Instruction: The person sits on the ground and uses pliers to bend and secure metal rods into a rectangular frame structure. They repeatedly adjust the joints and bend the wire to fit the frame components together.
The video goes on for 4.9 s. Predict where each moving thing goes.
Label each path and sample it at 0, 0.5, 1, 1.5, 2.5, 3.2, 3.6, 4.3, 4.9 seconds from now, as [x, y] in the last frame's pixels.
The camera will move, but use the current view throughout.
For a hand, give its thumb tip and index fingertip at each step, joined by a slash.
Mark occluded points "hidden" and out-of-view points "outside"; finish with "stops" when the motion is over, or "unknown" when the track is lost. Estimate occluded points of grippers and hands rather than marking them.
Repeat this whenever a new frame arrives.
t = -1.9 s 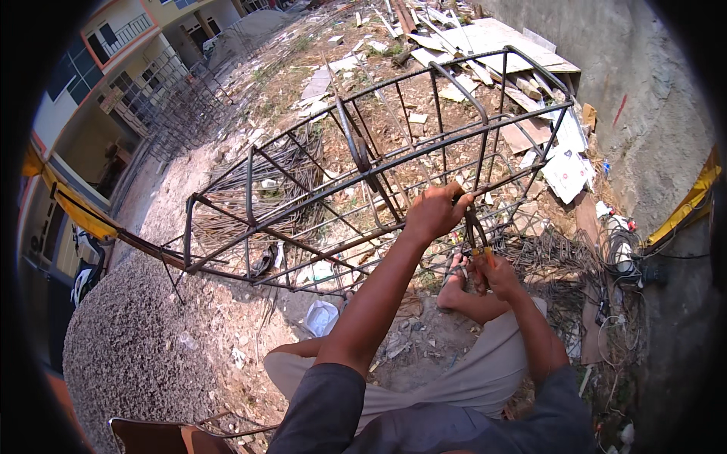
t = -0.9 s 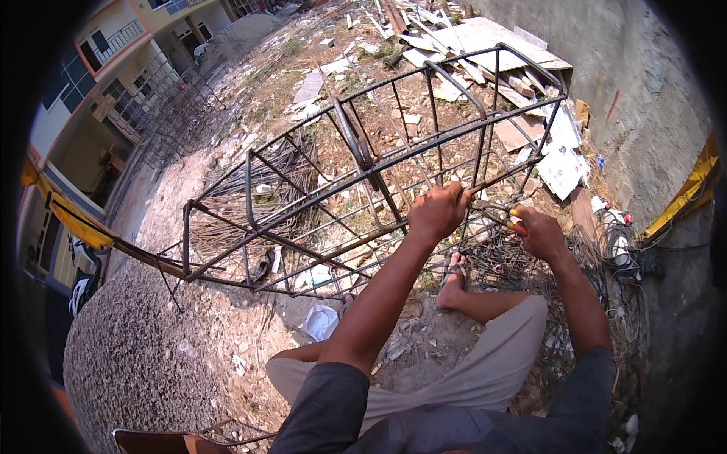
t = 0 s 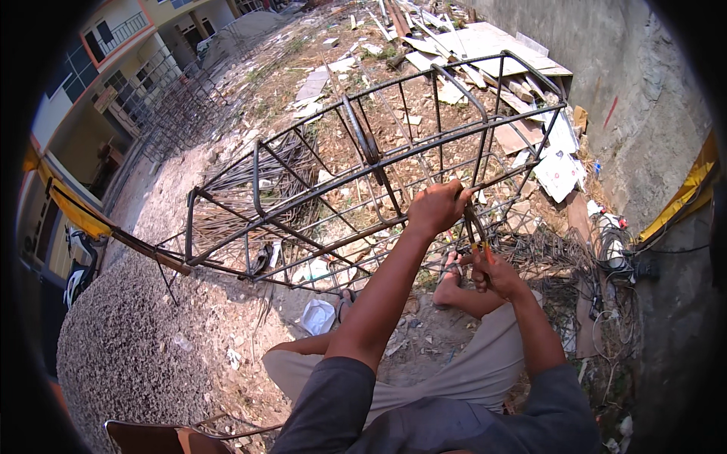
left hand: [469, 193]/[455, 194] [471, 195]/[455, 193] [473, 199]/[456, 196] [469, 194]/[454, 192] [466, 218]/[453, 196] stops
right hand: [476, 254]/[462, 262] [489, 249]/[469, 255] [464, 267]/[479, 256] [481, 266]/[489, 249] [470, 252]/[472, 266] [484, 262]/[499, 238] [479, 271]/[470, 254] [486, 257]/[465, 268] [476, 249]/[462, 261]

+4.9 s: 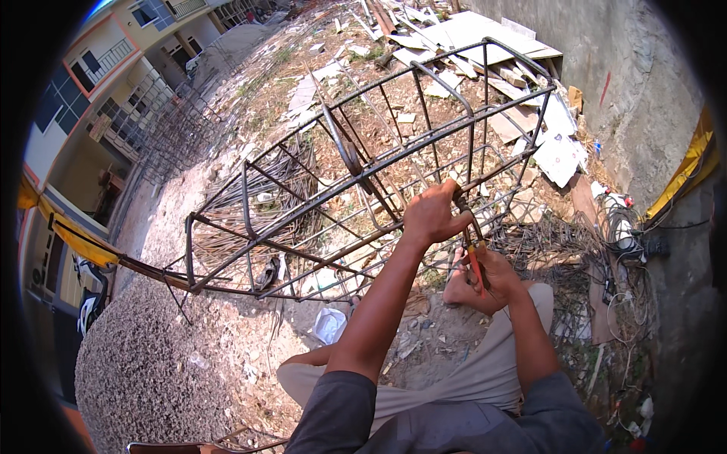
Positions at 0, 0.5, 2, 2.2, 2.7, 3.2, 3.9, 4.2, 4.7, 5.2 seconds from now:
orange-handled pliers: [473, 246] [477, 272] [523, 326] [529, 334] [535, 340] stops
thin tie wire: hidden [485, 347] hidden hidden hidden [497, 334] [472, 294] [472, 294] [438, 258] [418, 226]
left hand: [469, 215]/[451, 195] [461, 198]/[452, 192] [466, 209]/[457, 181] [468, 251]/[466, 222] [442, 213]/[440, 197] [442, 214]/[438, 199] [448, 234]/[437, 195] [446, 236]/[437, 201] [404, 232]/[383, 220] [412, 223]/[394, 199]
right hand: [481, 247]/[468, 260] [470, 286]/[467, 289] [516, 343]/[537, 321] [520, 348]/[541, 334] [565, 319]/[567, 312] [499, 295]/[491, 286] [474, 266]/[470, 254] [471, 265]/[465, 259] [438, 257]/[434, 252] [417, 229]/[413, 225]

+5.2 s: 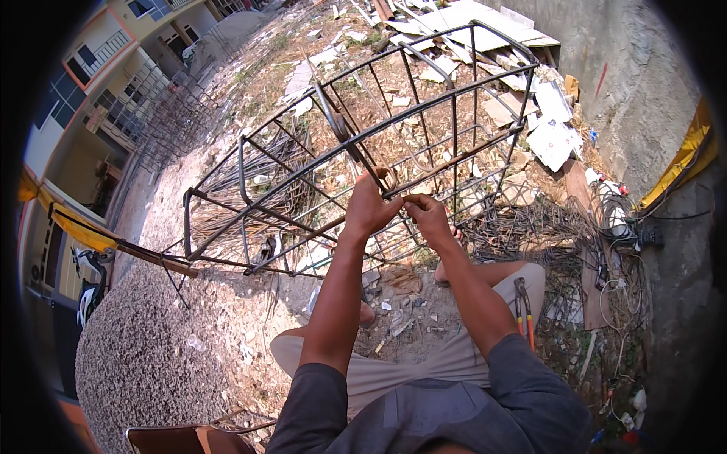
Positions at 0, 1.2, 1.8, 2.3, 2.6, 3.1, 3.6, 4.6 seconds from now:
left hand: [399, 197]/[382, 174] [394, 197]/[393, 183] [394, 196]/[392, 188] [394, 196]/[388, 184] [394, 197]/[387, 184] [394, 198]/[386, 188] stops
right hand: [404, 204]/[401, 201] [408, 189]/[403, 194] [393, 191]/[394, 195] [401, 197]/[401, 184] [397, 198]/[405, 180] [402, 209]/[401, 213] [408, 207]/[405, 213] [410, 214]/[411, 222]

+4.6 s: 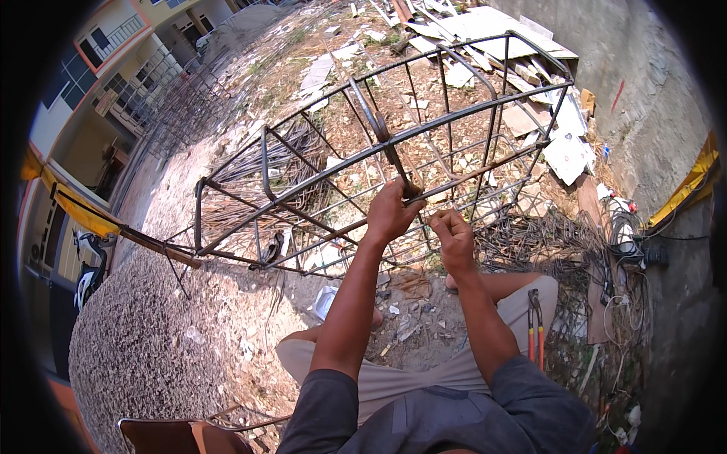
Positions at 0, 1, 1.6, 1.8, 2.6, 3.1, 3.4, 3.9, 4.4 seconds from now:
thin tie wire: [432, 213] [432, 210] [437, 210] [436, 218] [424, 205] [425, 195] [424, 192] [425, 200] [429, 193]
right hand: [434, 219]/[435, 228] [441, 213]/[440, 220] [446, 208]/[444, 217] [445, 217]/[446, 227] [425, 194]/[424, 194] [420, 189]/[415, 181] [426, 191]/[412, 182] [429, 196]/[419, 186] [435, 180]/[435, 164]

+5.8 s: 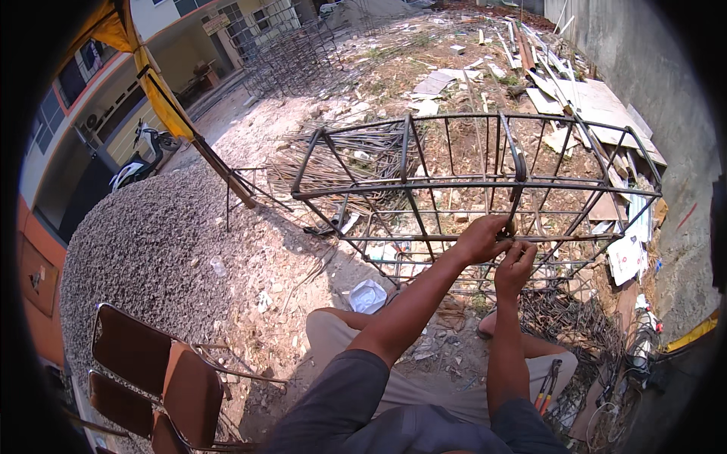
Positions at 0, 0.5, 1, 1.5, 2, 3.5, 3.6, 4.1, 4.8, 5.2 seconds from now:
right hand: [517, 242]/[518, 244] [521, 239]/[518, 244] [513, 248]/[504, 251] [501, 244]/[500, 248] [502, 243]/[505, 245] [518, 244]/[521, 245] [520, 240]/[523, 243] [521, 252]/[521, 250] [517, 240]/[523, 243] [518, 238]/[522, 242]

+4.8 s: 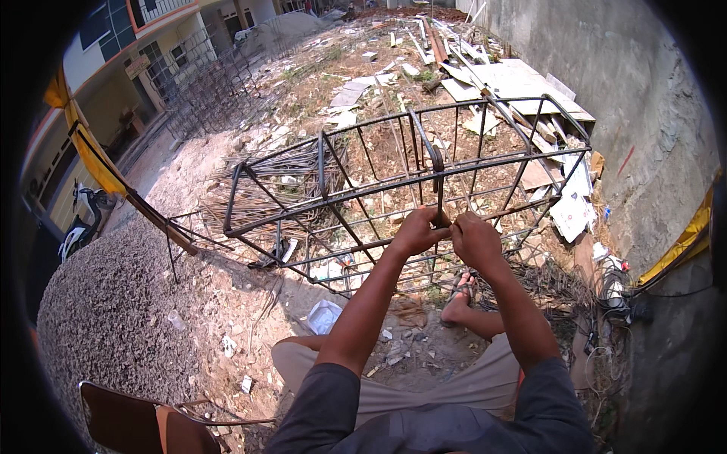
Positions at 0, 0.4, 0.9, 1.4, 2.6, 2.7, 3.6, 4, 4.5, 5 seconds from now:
orange-handled pliers: [527, 359] [527, 359] [527, 359] [527, 359] [522, 302] [510, 301] [489, 266] [476, 255] [490, 243] [470, 269]
thin tie wire: [451, 229] [450, 227] [447, 242] [441, 248] [440, 230] [444, 229] [449, 229] [449, 230] [455, 228] [453, 236]
right hand: [453, 227]/[460, 228] [454, 225]/[459, 228] [453, 231]/[454, 237] [446, 241]/[447, 246] [525, 293]/[525, 283] [506, 304]/[502, 298] [496, 284]/[497, 249] [490, 281]/[490, 244] [502, 253]/[503, 243] [466, 283]/[463, 286]

